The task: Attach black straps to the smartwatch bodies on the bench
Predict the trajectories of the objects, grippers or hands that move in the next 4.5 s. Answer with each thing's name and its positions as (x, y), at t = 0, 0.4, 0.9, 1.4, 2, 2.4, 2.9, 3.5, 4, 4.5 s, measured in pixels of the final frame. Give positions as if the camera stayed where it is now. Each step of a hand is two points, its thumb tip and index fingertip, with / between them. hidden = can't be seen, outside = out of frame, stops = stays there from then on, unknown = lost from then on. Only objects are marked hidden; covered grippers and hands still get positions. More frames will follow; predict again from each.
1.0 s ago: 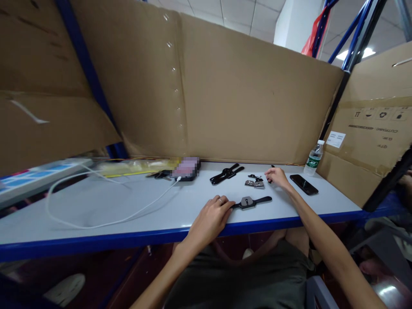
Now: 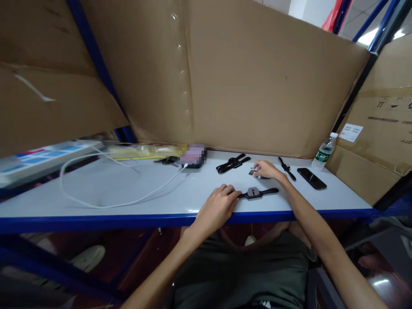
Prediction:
square grey watch casing: (252, 173) (254, 172) (267, 155) (282, 186) (277, 182) stops
left hand: (235, 198)/(241, 194) (236, 198)/(241, 194) (235, 198)/(240, 194) (236, 198)/(242, 192) (226, 190)/(192, 166) (225, 191)/(231, 179) (221, 196)/(210, 164) unknown
right hand: (254, 176)/(253, 170) (254, 177)/(255, 173) (267, 156)/(268, 156) (279, 181)/(282, 180) (274, 162)/(272, 163) (265, 169)/(265, 167) (273, 158)/(277, 159) (274, 158)/(276, 159) stops

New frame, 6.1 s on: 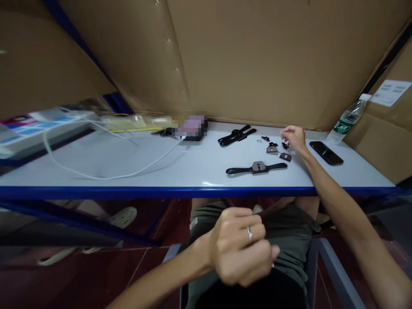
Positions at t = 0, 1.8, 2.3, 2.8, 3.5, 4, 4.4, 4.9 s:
small black watch part: (285, 146) (285, 146) (285, 146) (285, 146) (285, 146) (275, 144) (257, 166) (259, 167)
right hand: (281, 135)/(282, 135) (290, 129)/(292, 133) (287, 132)/(289, 135) (287, 133)/(288, 136) (287, 145)/(290, 145) (274, 143)/(276, 146) (262, 164)/(264, 166) (287, 115)/(280, 109)

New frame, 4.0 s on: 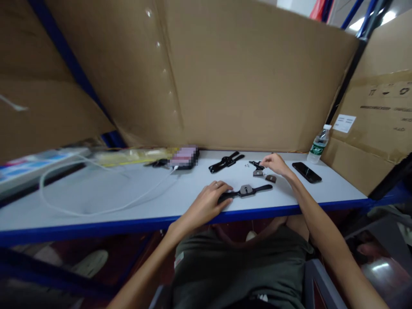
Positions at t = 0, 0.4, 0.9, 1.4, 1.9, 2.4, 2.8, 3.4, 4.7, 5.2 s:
small black watch part: (260, 167) (244, 188) (246, 189) (246, 189) (246, 189) (246, 189) hidden hidden hidden hidden
right hand: (259, 165)/(261, 168) (248, 186)/(250, 188) (262, 146)/(258, 140) (279, 163)/(277, 163) (280, 170)/(279, 171) (272, 168)/(272, 169) (245, 185)/(247, 186) stops

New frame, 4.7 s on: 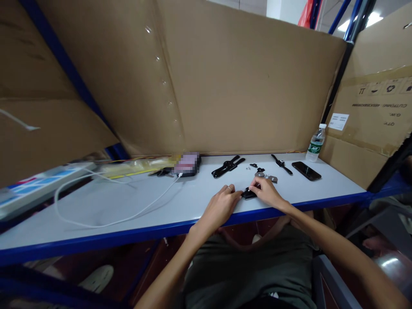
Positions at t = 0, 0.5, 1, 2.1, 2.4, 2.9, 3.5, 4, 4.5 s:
right hand: (250, 187)/(250, 190) (249, 186)/(249, 190) (247, 188)/(246, 188) (246, 187)/(248, 189) (251, 184)/(251, 188) (250, 185)/(253, 190) (249, 183)/(251, 191) (246, 187)/(250, 196) (250, 179)/(247, 181)

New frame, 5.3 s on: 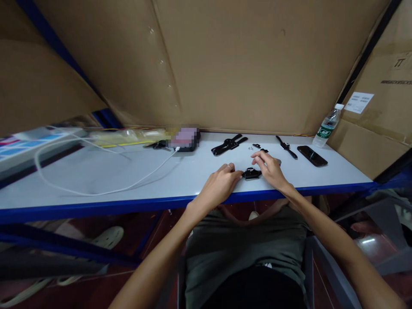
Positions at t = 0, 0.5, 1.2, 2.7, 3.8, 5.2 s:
right hand: (256, 158)/(250, 160) (259, 159)/(255, 163) (259, 159)/(255, 164) (257, 160)/(253, 163) (256, 162)/(249, 165) (250, 170)/(249, 170)

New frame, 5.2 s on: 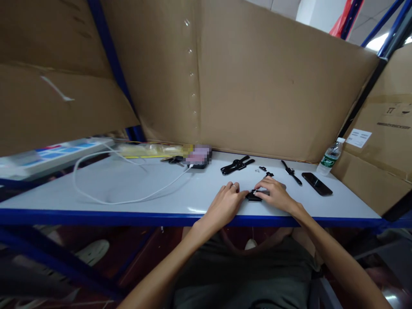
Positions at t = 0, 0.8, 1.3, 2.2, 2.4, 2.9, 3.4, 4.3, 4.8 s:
smartwatch body with black strap: (254, 197) (255, 196) (254, 196) (255, 197) (256, 197) (256, 197) (257, 199) (284, 171) (285, 172)
left hand: (241, 195)/(248, 193) (240, 196)/(248, 193) (240, 197)/(248, 192) (243, 195)/(246, 195) (242, 195)/(245, 195) (243, 197)/(246, 196) (243, 198)/(247, 195) (242, 196)/(244, 189) (240, 192)/(240, 188)
right hand: (256, 193)/(255, 192) (271, 171)/(263, 180) (253, 193)/(255, 192) (276, 186)/(275, 177) (298, 179)/(302, 168) (273, 197)/(267, 194) (271, 205)/(271, 204) (287, 176)/(287, 175) (277, 187)/(282, 182)

